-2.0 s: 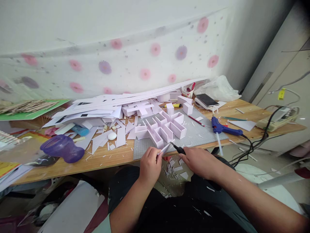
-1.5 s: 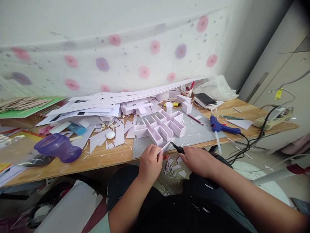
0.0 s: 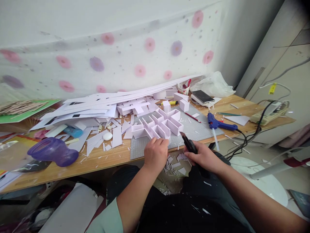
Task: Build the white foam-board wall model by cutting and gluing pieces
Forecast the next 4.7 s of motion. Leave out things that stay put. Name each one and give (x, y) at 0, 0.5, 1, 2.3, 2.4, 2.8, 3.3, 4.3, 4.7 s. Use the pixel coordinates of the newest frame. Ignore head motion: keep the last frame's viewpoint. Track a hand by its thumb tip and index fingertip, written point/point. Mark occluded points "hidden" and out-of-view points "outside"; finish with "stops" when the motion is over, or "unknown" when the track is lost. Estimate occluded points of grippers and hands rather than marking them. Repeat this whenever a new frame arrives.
black utility knife: (190, 145) (183, 136) (171, 127) (168, 130) (170, 130) (182, 146) (179, 163) (181, 177) (180, 180)
wider white foam-board piece: hidden (136, 147) (129, 143) (121, 149) stops
small white foam-board rectangle: hidden hidden hidden hidden (158, 140) (166, 152) (167, 166) (166, 173) (165, 176)
left hand: (164, 143)/(166, 147) (131, 144)/(130, 139) (132, 141)/(134, 139) (160, 139)/(165, 132) (159, 140)/(164, 133) (162, 153)/(162, 153) (168, 173)/(163, 158) (172, 187)/(164, 164) (172, 190)/(164, 167)
right hand: (184, 153)/(181, 151) (176, 141)/(176, 140) (169, 132)/(169, 132) (168, 133)/(169, 133) (171, 133)/(171, 133) (172, 153)/(175, 155) (167, 177)/(170, 173) (179, 177)/(181, 180) (177, 178)/(179, 181)

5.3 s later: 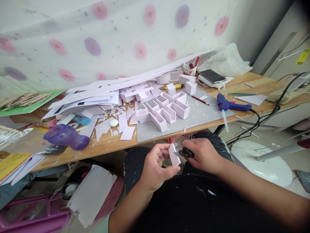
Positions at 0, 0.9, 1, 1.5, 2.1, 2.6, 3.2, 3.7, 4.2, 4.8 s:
black utility knife: (187, 153) (182, 149) (183, 154) (182, 153) (181, 150) (184, 148) (182, 153) (181, 152) (180, 149) (181, 146)
small white foam-board rectangle: (174, 155) (172, 159) (171, 158) (171, 159) (168, 153) (169, 156) (168, 154) (169, 156) (170, 160) (169, 157)
left hand: (180, 168)/(172, 148) (177, 173)/(170, 151) (177, 172)/(169, 151) (177, 172)/(169, 151) (169, 162)/(163, 146) (164, 161)/(170, 158) (170, 165)/(162, 156) (171, 168)/(163, 161) (172, 171)/(163, 164) (170, 169)/(163, 162)
right hand: (184, 152)/(186, 155) (181, 150)/(182, 151) (181, 154)/(181, 155) (180, 153)/(180, 153) (170, 160)/(176, 158) (173, 155)/(174, 157) (180, 154)/(177, 154) (180, 153)/(176, 152) (179, 152)/(175, 150) (173, 148)/(175, 151)

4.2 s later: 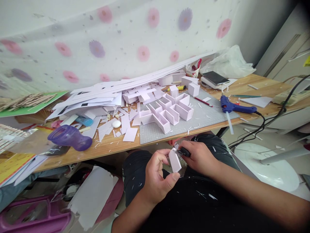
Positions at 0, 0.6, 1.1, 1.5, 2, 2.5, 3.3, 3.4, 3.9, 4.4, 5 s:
small white foam-board rectangle: (175, 162) (173, 159) (172, 155) (173, 161) (174, 162) (174, 164) (174, 164) (173, 164) (174, 164) (175, 165) (171, 156)
left hand: (178, 174)/(168, 166) (175, 171)/(168, 164) (173, 165)/(165, 156) (176, 174)/(167, 162) (177, 176)/(167, 165) (177, 177)/(167, 167) (176, 176)/(167, 166) (177, 176)/(167, 166) (177, 177)/(167, 167) (178, 179)/(167, 169) (171, 163)/(168, 157)
right hand: (183, 154)/(179, 152) (177, 150)/(179, 153) (177, 155)/(178, 158) (182, 157)/(179, 156) (183, 158)/(179, 156) (181, 155)/(178, 154) (182, 157)/(178, 155) (182, 157)/(179, 156) (181, 155)/(178, 154) (180, 155)/(179, 155) (174, 159)/(177, 160)

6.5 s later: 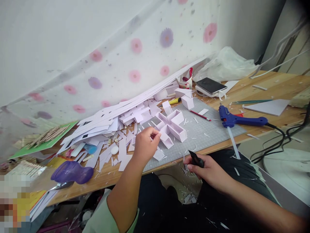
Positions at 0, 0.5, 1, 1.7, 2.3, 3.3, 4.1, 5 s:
black utility knife: (197, 160) (196, 161) (197, 162) (197, 162) (197, 164) (192, 176) (185, 187) (180, 203)
small white foam-board rectangle: (155, 137) (158, 138) (162, 140) (163, 141) (163, 141) hidden (168, 186) (159, 202)
left hand: (158, 134)/(159, 137) (161, 135)/(161, 137) (164, 138)/(164, 141) (166, 140)/(166, 144) (166, 141)/(165, 144) (163, 137)/(164, 139) (179, 206)/(163, 170) (168, 223)/(159, 193)
right hand: (186, 166)/(185, 165) (185, 168)/(186, 167) (186, 169)/(187, 169) (187, 169)/(187, 169) (186, 171)/(187, 171) (182, 184)/(181, 181) (167, 195)/(177, 198) (172, 204)/(174, 205)

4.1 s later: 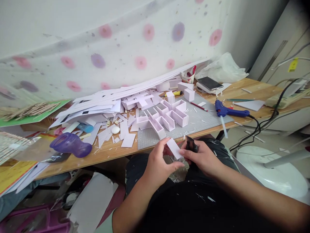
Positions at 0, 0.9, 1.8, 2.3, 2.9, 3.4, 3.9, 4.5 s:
black utility knife: (191, 146) (184, 161) (183, 161) (184, 162) (182, 156) (182, 161) (180, 158) (179, 154)
small white foam-board rectangle: (175, 149) (169, 158) (170, 161) (171, 162) (173, 165) (171, 164) stops
left hand: (182, 163)/(170, 139) (177, 170)/(168, 153) (179, 174)/(169, 156) (179, 175)/(170, 156) (182, 180)/(171, 158) (178, 177)/(169, 159) (181, 180)/(170, 159) (178, 177)/(170, 158)
right hand: (177, 151)/(183, 156) (177, 162)/(178, 163) (177, 159)/(177, 162) (177, 161)/(179, 164) (178, 157)/(176, 156) (176, 161)/(177, 163) (177, 158)/(175, 159) (174, 157)/(173, 157)

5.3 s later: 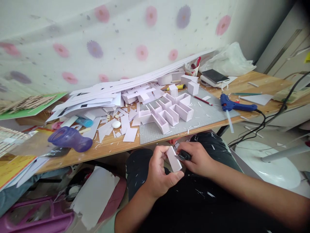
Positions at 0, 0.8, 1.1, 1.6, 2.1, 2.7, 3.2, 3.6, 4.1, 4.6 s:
black utility knife: (184, 155) (186, 152) (184, 150) (189, 147) (190, 147) (184, 150) (185, 153) (184, 150) (184, 153) (183, 150)
small white foam-board rectangle: (174, 159) (180, 167) (181, 169) (170, 151) (174, 153) (173, 155) (174, 157) (175, 158) (174, 158) (175, 161)
left hand: (184, 174)/(172, 152) (191, 185)/(178, 158) (192, 187)/(179, 161) (174, 160)/(165, 145) (177, 163)/(170, 146) (178, 167)/(166, 158) (179, 169)/(165, 160) (180, 169)/(165, 161) (179, 171)/(166, 162) (180, 174)/(167, 163)
right hand: (180, 157)/(179, 158) (180, 153)/(179, 154) (179, 152)/(178, 153) (176, 154)/(180, 156) (180, 149)/(177, 147) (180, 152)/(178, 152) (181, 154)/(179, 154) (180, 152)/(178, 151) (180, 154)/(178, 155) (179, 153)/(177, 152)

